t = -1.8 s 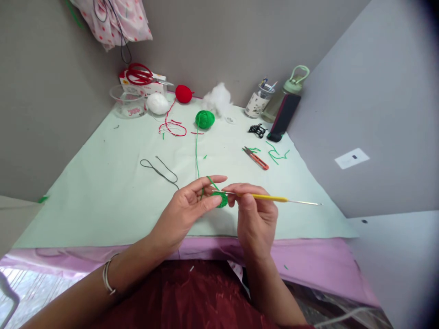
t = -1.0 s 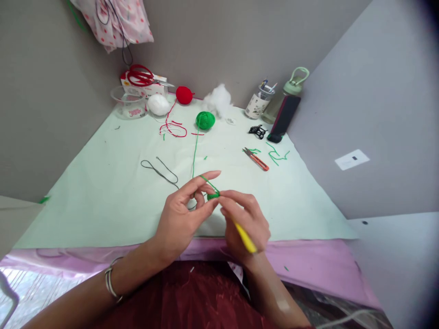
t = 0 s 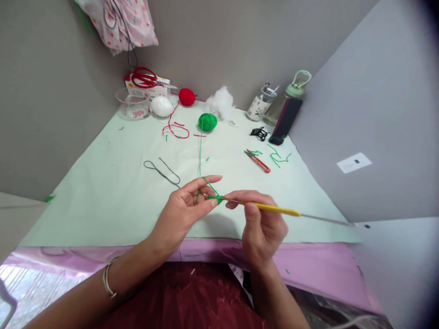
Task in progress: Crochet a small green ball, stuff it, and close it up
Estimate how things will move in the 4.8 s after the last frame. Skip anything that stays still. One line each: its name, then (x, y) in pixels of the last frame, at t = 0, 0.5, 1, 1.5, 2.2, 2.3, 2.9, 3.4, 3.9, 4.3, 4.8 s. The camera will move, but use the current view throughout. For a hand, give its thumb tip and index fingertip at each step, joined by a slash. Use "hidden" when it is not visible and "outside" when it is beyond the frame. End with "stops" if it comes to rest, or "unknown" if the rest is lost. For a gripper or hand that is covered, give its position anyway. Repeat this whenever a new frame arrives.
yellow-handled crochet hook: (280, 210) (281, 206) (264, 213) (253, 193) (270, 199) (269, 211) (269, 202) (264, 206) (257, 188) (266, 201) (255, 234)
small green crochet piece: (215, 199) (216, 199) (213, 202) (214, 204) (210, 201) (207, 199) (210, 199) (207, 195) (213, 199) (209, 198) (214, 200)
left hand: (221, 198)/(221, 178) (219, 195)/(221, 178) (214, 195)/(222, 183) (215, 201)/(218, 181) (213, 200)/(220, 183) (214, 200)/(219, 184) (212, 195)/(216, 175) (212, 191)/(217, 179) (214, 199)/(219, 180) (211, 200)/(217, 180) (215, 196)/(219, 179)
right hand: (247, 201)/(236, 197) (253, 198)/(241, 197) (232, 199)/(222, 195) (236, 190)/(225, 193) (244, 196)/(231, 197) (238, 203)/(227, 200) (244, 197)/(234, 197) (234, 196)/(226, 193) (242, 187)/(232, 191) (238, 196)/(227, 197) (229, 208)/(217, 203)

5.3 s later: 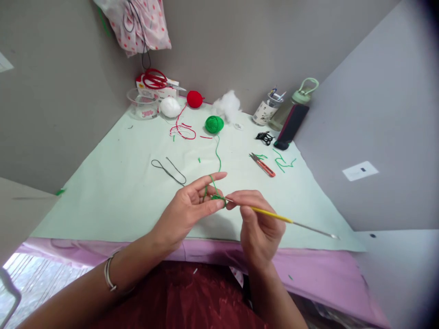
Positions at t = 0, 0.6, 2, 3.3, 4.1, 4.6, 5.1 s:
yellow-handled crochet hook: (272, 215) (274, 203) (270, 206) (267, 209) (265, 197) (276, 206) (268, 227)
left hand: (227, 200)/(227, 175) (227, 200)/(232, 184) (224, 200)/(225, 177) (226, 199)/(226, 179) (225, 202)/(226, 183) (221, 203)/(226, 183) (215, 200)/(228, 184)
right hand: (242, 204)/(232, 202) (249, 197)/(239, 198) (246, 199)/(237, 198) (238, 200)/(230, 196) (247, 195)/(237, 196) (251, 202)/(239, 200) (235, 212)/(224, 211)

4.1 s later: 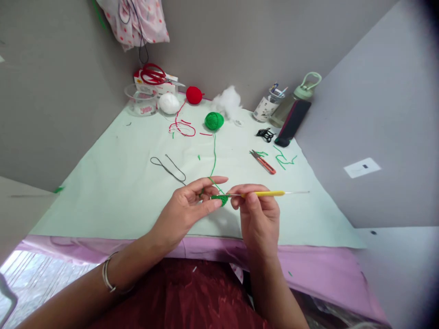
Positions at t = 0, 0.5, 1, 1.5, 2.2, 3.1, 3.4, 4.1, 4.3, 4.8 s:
yellow-handled crochet hook: (266, 194) (277, 203) (269, 224) (272, 192) (280, 202) (282, 212) (270, 205) (264, 198) (272, 204) (282, 210)
small green crochet piece: (221, 199) (216, 198) (215, 195) (221, 199) (220, 198) (217, 195) (224, 203) (227, 208) (224, 203) (218, 201)
left hand: (225, 199)/(226, 180) (221, 200)/(226, 180) (215, 198)/(228, 181) (224, 200)/(228, 183) (220, 202)/(227, 183) (221, 192)/(224, 179) (227, 200)/(231, 182) (231, 207)/(235, 183) (226, 203)/(229, 183) (221, 201)/(226, 181)
right hand: (248, 192)/(237, 193) (251, 199)/(239, 198) (235, 209)/(224, 208) (257, 189)/(246, 192) (252, 198)/(241, 200) (253, 202)/(244, 198) (241, 197)/(233, 195) (248, 197)/(235, 197) (247, 196)/(237, 196) (250, 202)/(237, 199)

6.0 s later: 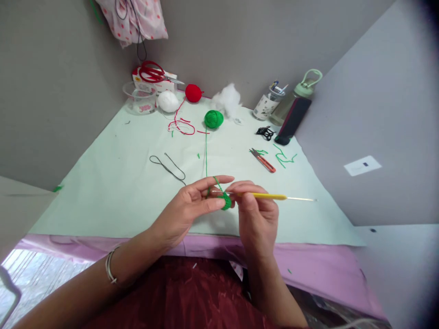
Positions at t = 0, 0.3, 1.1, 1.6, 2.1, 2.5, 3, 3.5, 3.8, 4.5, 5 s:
yellow-handled crochet hook: (268, 196) (266, 190) (259, 241) (251, 240) (278, 207) (272, 209) (262, 195) (258, 190) (257, 195) (267, 188) (281, 225)
small green crochet piece: (226, 202) (222, 199) (215, 193) (220, 200) (218, 196) (221, 197) (226, 209) (218, 209) (229, 209) (224, 201) (220, 198)
left hand: (227, 198)/(230, 177) (224, 199)/(227, 179) (216, 192)/(223, 176) (223, 193)/(226, 178) (218, 192)/(220, 172) (228, 197)/(228, 178) (229, 207)/(236, 183) (222, 207)/(238, 184) (231, 204)/(235, 180) (226, 202)/(229, 178) (226, 200)/(227, 181)
right hand: (244, 191)/(235, 191) (250, 188)/(239, 191) (229, 210)/(219, 204) (232, 208)/(222, 202) (251, 198)/(242, 197) (241, 199)/(233, 198) (249, 193)/(239, 198) (250, 188)/(241, 193) (248, 194)/(240, 196) (257, 185)/(246, 193) (248, 210)/(235, 206)

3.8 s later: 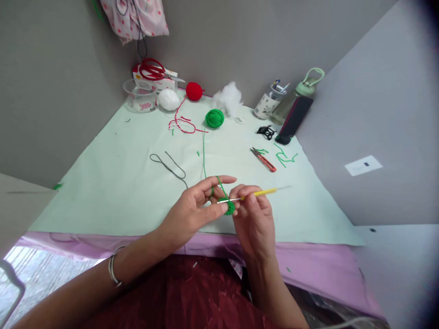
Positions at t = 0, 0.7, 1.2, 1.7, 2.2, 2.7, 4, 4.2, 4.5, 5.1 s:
yellow-handled crochet hook: (258, 194) (268, 186) (282, 224) (276, 199) (269, 216) (269, 190) (265, 225) (278, 200) (270, 203) (261, 188)
small green crochet piece: (229, 207) (224, 200) (220, 196) (221, 197) (222, 198) (219, 197) (223, 201) (222, 201) (222, 199) (222, 204)
left hand: (232, 203)/(236, 179) (227, 201)/(230, 177) (226, 199)/(228, 180) (222, 190)/(225, 172) (225, 192)/(230, 181) (226, 200)/(225, 175) (226, 197)/(229, 181) (224, 197)/(228, 177) (228, 200)/(227, 176) (226, 204)/(233, 183)
right hand: (249, 192)/(241, 195) (258, 184)/(247, 191) (249, 209)/(235, 204) (257, 194)/(248, 193) (238, 200)/(233, 193) (254, 187)/(246, 190) (237, 206)/(229, 199) (255, 194)/(244, 195) (241, 195)/(233, 193) (253, 187)/(242, 193)

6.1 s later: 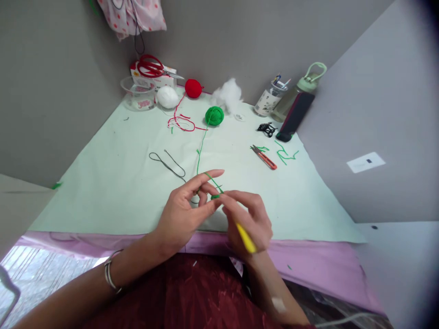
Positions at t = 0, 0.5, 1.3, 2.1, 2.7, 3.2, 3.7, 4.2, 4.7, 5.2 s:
yellow-handled crochet hook: (246, 239) (266, 201) (265, 192) (266, 187) (279, 207) (236, 234) (267, 215) (279, 206) (269, 191) (275, 234)
left hand: (226, 197)/(223, 172) (226, 198)/(228, 177) (217, 198)/(230, 181) (224, 202)/(226, 181) (219, 200)/(225, 180) (213, 200)/(224, 185) (222, 197)/(224, 178) (221, 195)/(222, 177) (224, 199)/(226, 180) (215, 198)/(222, 180)
right hand: (224, 208)/(217, 199) (238, 194)/(229, 192) (247, 188)/(241, 189) (252, 185)/(242, 189) (245, 201)/(234, 201) (216, 208)/(205, 207) (237, 199)/(228, 196) (254, 198)/(242, 196) (253, 189)/(242, 192) (236, 212)/(228, 208)

